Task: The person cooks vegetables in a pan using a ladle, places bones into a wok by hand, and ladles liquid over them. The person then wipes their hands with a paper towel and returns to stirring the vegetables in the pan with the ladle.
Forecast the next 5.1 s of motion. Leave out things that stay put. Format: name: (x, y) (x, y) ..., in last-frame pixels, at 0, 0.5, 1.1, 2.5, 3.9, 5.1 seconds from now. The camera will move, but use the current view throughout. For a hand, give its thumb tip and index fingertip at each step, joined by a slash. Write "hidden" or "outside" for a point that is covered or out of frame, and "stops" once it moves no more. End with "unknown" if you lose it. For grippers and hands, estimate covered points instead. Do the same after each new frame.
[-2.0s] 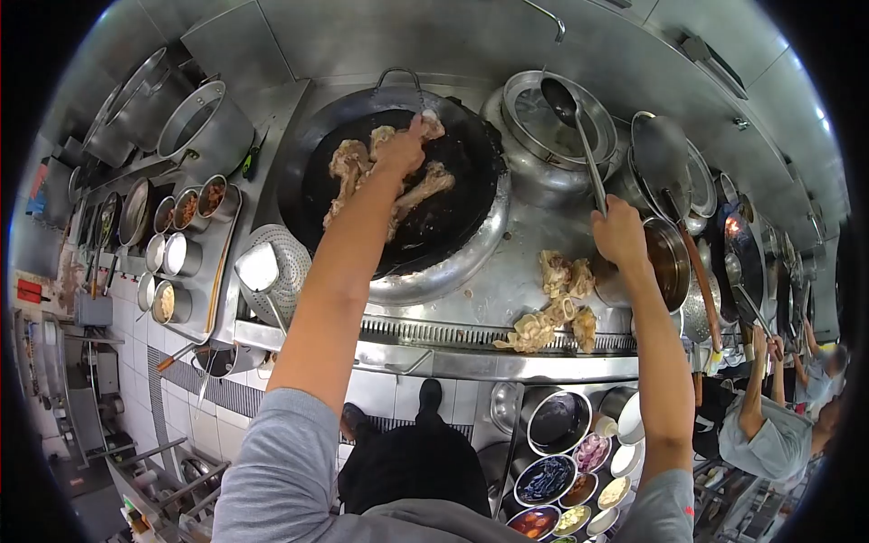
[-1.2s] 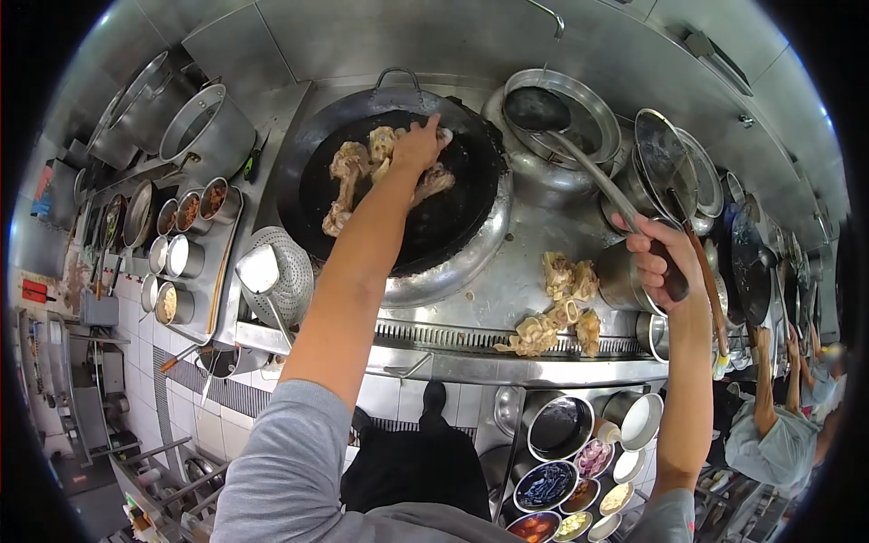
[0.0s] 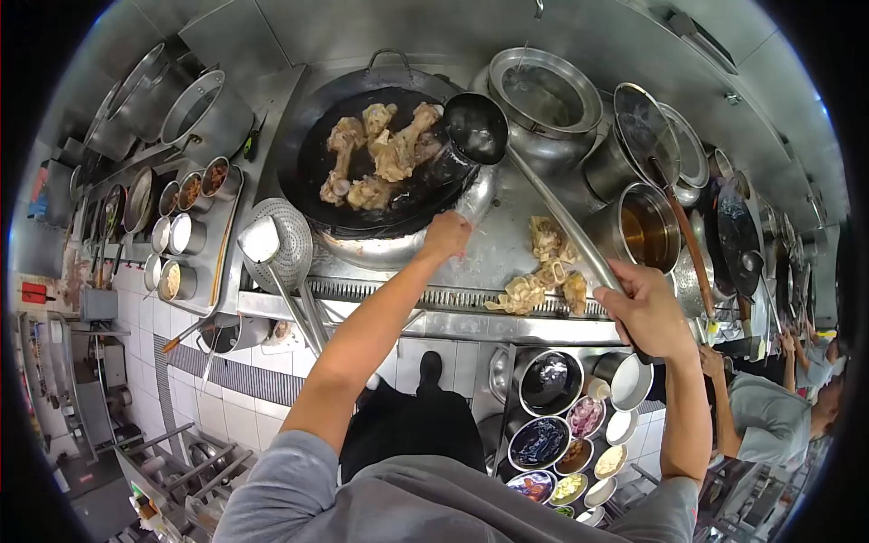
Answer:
long steel ladle with dark handle: (546, 201) (578, 124) (579, 137) (574, 139) (510, 125) (610, 157)
large meaty bone chunk: (519, 295) (519, 295) (519, 295) (528, 289) (350, 145) (348, 137)
cut marrow bone: (551, 274) (551, 274) (551, 274) (551, 274) (551, 274) (542, 210)
left hand: (472, 227)/(469, 236) (491, 254)/(490, 249) (500, 264)/(498, 263) (542, 297)/(543, 264) (382, 125)/(377, 106) (542, 199)/(542, 190)
right hand: (602, 296)/(593, 279) (596, 179)/(604, 173) (615, 159)/(602, 165) (593, 156)/(587, 162) (548, 208)/(555, 191) (653, 193)/(634, 195)

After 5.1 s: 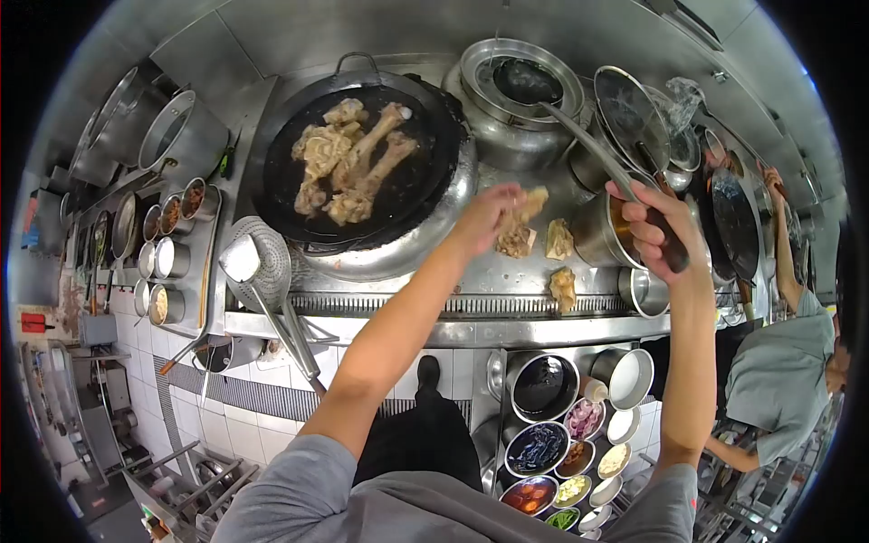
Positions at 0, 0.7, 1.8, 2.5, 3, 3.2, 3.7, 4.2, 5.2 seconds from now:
long steel ladle with dark handle: (588, 147) (497, 143) (576, 111) (503, 118) (553, 130) (555, 133) (580, 150) (579, 227) (588, 157)
cut marrow bone: (523, 208) (371, 135) (375, 148) stops
meaty bone chunk: (516, 240) (516, 240) (427, 135) (357, 130) hidden hidden hidden hidden hidden
small bone chunk: (562, 288) (562, 288) (562, 288) (562, 288) (562, 288) (562, 288) (560, 292) (503, 248) (440, 154)
left hand: (521, 197)/(521, 187) (376, 133)/(379, 125) (435, 100)/(440, 114) (374, 125)/(365, 113) (407, 139)/(402, 130) (512, 257)/(511, 252) (563, 297)/(564, 290) (509, 258)/(498, 232) (453, 181)/(432, 143)
right hand: (640, 183)/(618, 187) (537, 237)/(543, 236) (639, 145)/(614, 152) (542, 218)/(550, 208) (563, 141)/(562, 151) (573, 138)/(568, 146) (606, 165)/(592, 174) (638, 290)/(614, 289) (612, 227)/(611, 235)

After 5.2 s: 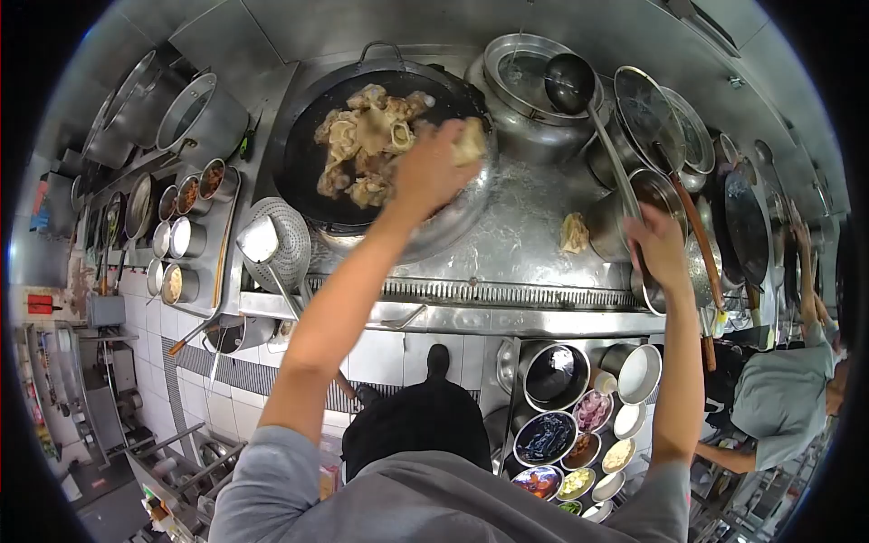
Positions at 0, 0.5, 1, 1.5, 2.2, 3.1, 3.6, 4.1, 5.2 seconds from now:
long steel ladle with dark handle: (608, 152) (597, 121) (621, 159) (599, 240) (647, 171) (402, 168) (184, 395) (124, 470) hidden
steel wok spatula with wooden handle: (287, 300) (287, 300) (287, 300) (287, 300) (287, 300) (287, 300) (287, 300) (290, 314) (176, 363)
small bone chunk: (467, 143) (404, 180) stops
knobby bone chunk: (574, 232) (574, 232) (560, 237) (512, 223) (498, 132) (338, 182) stops
left hand: (479, 168)/(459, 131) (484, 193)/(485, 175) (560, 244)/(567, 235) (519, 207)/(515, 208) (517, 141)/(496, 111) (313, 270)/(306, 242) (261, 426)/(257, 413) (318, 358)/(330, 350) (196, 450)/(210, 443)
right hand: (629, 220)/(628, 228) (594, 129)/(592, 136) (651, 191)/(632, 196) (619, 322)/(610, 319) (638, 272)/(643, 256) (590, 200)/(604, 179) (493, 339)/(520, 314) (308, 391)/(316, 367) (356, 394)/(360, 383)

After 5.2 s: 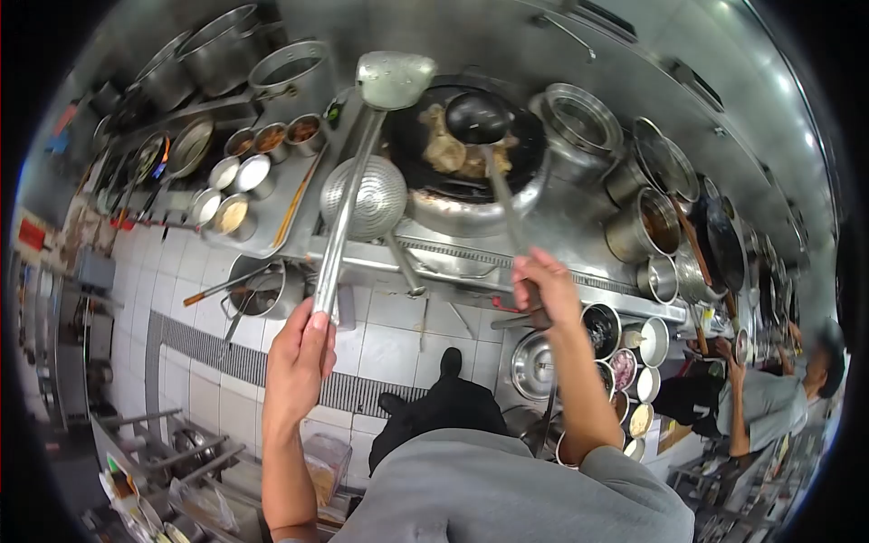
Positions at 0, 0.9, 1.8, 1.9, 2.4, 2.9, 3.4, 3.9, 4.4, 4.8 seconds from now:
long steel ladle with dark handle: (500, 190) (664, 120) (687, 182) (689, 180) (619, 196) (547, 219) (140, 444) hidden hidden hidden
steel wok spatula with wooden handle: (349, 204) (566, 218) (565, 231) (560, 241) (572, 254) (571, 258) hidden hidden hidden hidden
left hand: (322, 315)/(336, 315) (550, 251)/(540, 265) (553, 258)/(540, 271) (548, 282)/(535, 285) (536, 319)/(540, 308) (529, 407)/(552, 383) outside (86, 486)/(80, 476) unknown
right hand: (520, 262)/(517, 259) (634, 162)/(632, 166) (639, 294)/(643, 274) (620, 295)/(631, 275) (553, 276)/(560, 272) (544, 296)/(565, 278) (411, 341)/(405, 318) (254, 372)/(238, 358) (154, 347)/(144, 342) (150, 343)/(148, 334)

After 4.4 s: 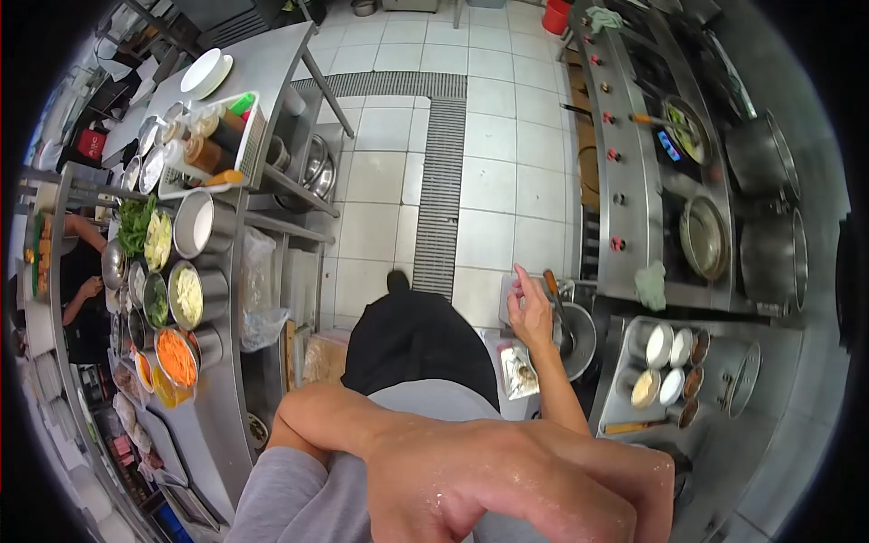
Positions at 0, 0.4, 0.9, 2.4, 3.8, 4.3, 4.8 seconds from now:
steel ladle with orange wooden handle: (665, 124) (665, 124) (665, 124) (672, 104) (674, 112) (681, 135) (683, 139)
frying pan of vegetables: (684, 130) (684, 130) (684, 130) (691, 119) (695, 109) (696, 108) (698, 103)
left hand: outside (484, 1)/(467, 8) (517, 33)/(517, 40) (643, 93)/(639, 96) stops
right hand: (513, 295)/(518, 266) (495, 226)/(504, 209) (630, 126)/(628, 143) (643, 92)/(637, 99) (652, 91)/(650, 105) (664, 112)/(659, 124) (670, 113)/(662, 121)

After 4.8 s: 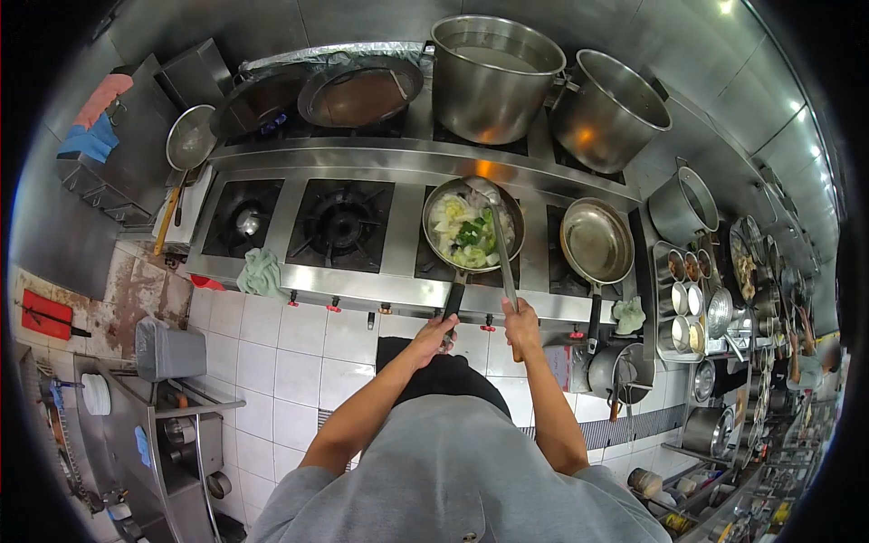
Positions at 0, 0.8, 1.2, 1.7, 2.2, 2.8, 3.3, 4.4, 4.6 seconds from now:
steel ladle with orange wooden handle: (502, 251) (495, 288) stops
left hand: (455, 315)/(457, 326) (446, 320)/(448, 331) (387, 402)/(380, 402) (498, 443)/(494, 439) (566, 440)/(561, 436) (582, 480)/(578, 475) (627, 528)/(625, 523) unknown
right hand: (503, 298)/(507, 309) (529, 348)/(551, 338) (556, 482)/(561, 480) outside unknown

